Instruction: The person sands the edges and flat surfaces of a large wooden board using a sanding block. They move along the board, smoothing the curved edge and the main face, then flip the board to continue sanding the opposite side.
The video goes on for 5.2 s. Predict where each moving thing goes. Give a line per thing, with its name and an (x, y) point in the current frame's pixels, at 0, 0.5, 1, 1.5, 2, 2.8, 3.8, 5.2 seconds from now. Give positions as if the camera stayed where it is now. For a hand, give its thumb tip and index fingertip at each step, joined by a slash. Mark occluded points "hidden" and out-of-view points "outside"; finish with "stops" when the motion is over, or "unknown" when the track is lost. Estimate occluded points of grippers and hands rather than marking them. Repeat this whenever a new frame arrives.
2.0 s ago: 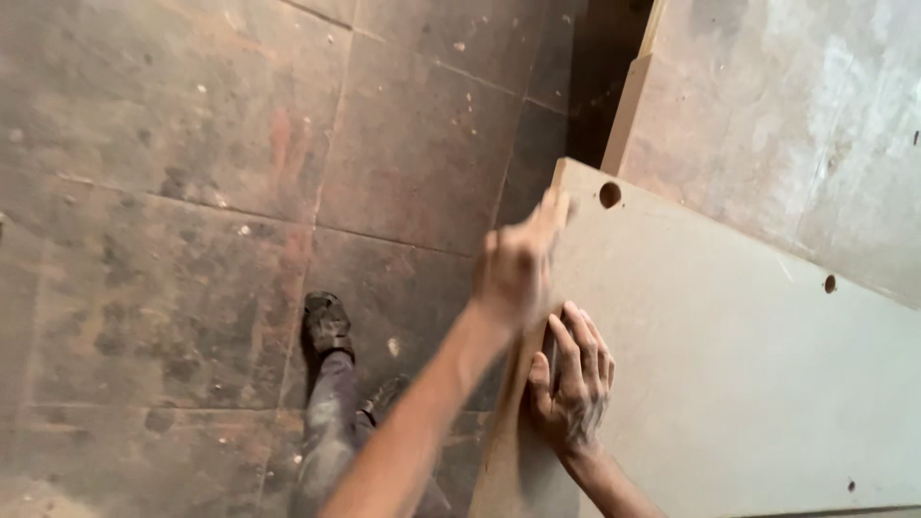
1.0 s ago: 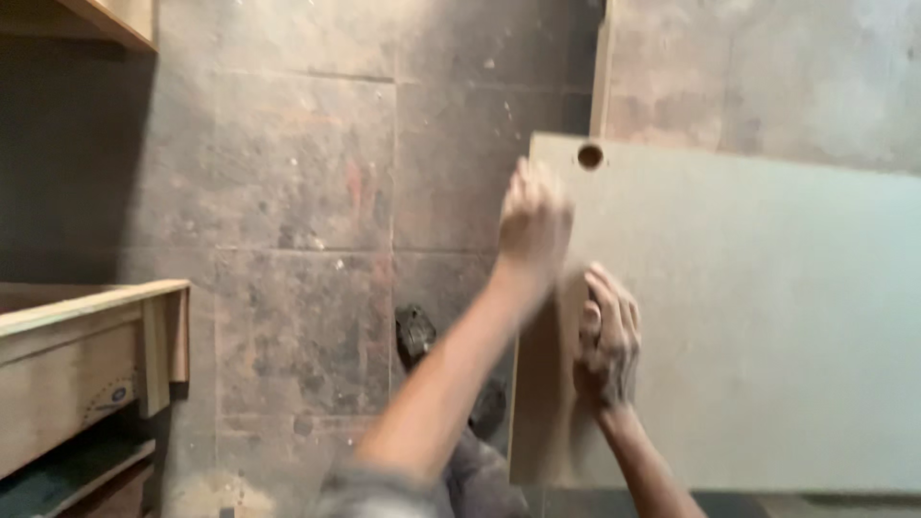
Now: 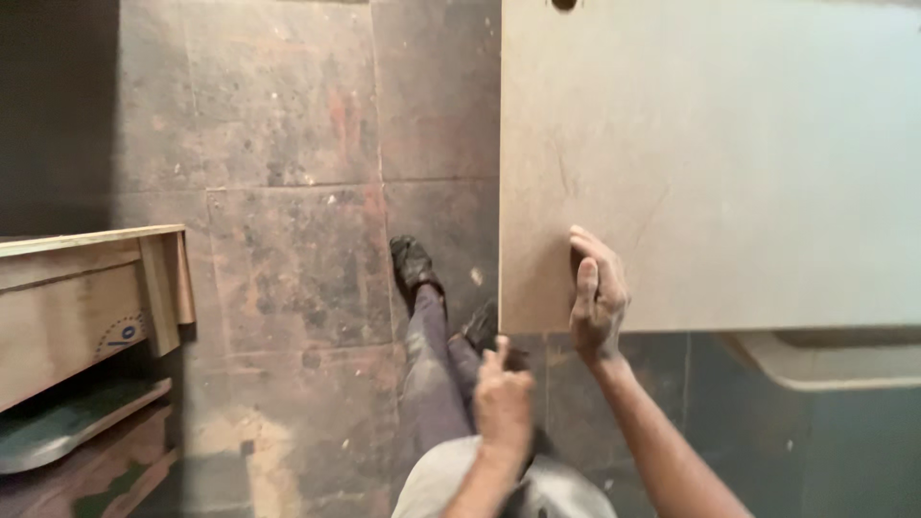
small brown sanding block: (511, 360) (506, 350) (512, 316) (524, 71) (512, 324) (476, 367) (505, 297) (518, 111)
left hand: (518, 377)/(516, 347) (501, 366)/(504, 329) (511, 337)/(513, 292) (505, 82)/(520, 45) (492, 334)/(515, 301) (491, 363)/(494, 340) (512, 279)/(484, 256) (525, 112)/(504, 102)
right hand: (592, 263)/(577, 244) (584, 270)/(573, 257) (588, 269)/(576, 261) (582, 265)/(573, 255) (600, 270)/(583, 266) (549, 332)/(542, 290) (598, 267)/(620, 236) (539, 262)/(564, 212)

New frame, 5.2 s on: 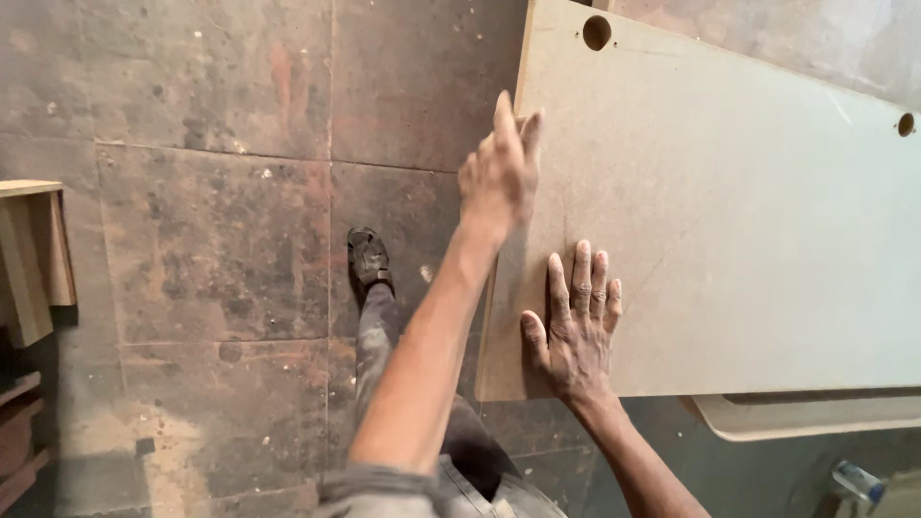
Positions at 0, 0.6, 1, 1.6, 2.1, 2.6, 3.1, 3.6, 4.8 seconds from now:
small brown sanding block: (520, 131) outside (501, 237) (500, 233) (492, 278) outside (469, 394) (539, 405) hidden
left hand: (531, 138)/(500, 112) outside (520, 205)/(486, 171) (517, 196)/(479, 159) (505, 253)/(472, 206) outside (483, 392)/(478, 356) (550, 426)/(548, 370) (714, 372)/(751, 336)
right hand: (527, 313)/(560, 257) (527, 305)/(559, 252) (528, 300)/(560, 247) (526, 297)/(560, 245) (531, 296)/(563, 246) (542, 291)/(569, 249) (556, 303)/(579, 261) (625, 443)/(657, 417) (636, 472)/(632, 464)

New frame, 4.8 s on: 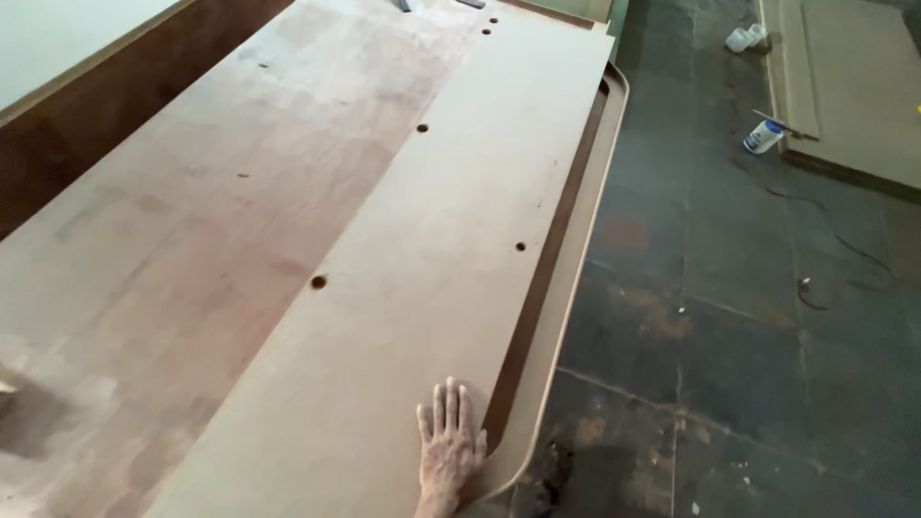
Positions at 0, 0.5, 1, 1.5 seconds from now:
left hand: (482, 432)/(457, 387) (538, 269)/(505, 244) (554, 196)/(525, 169) (522, 145)/(492, 137)

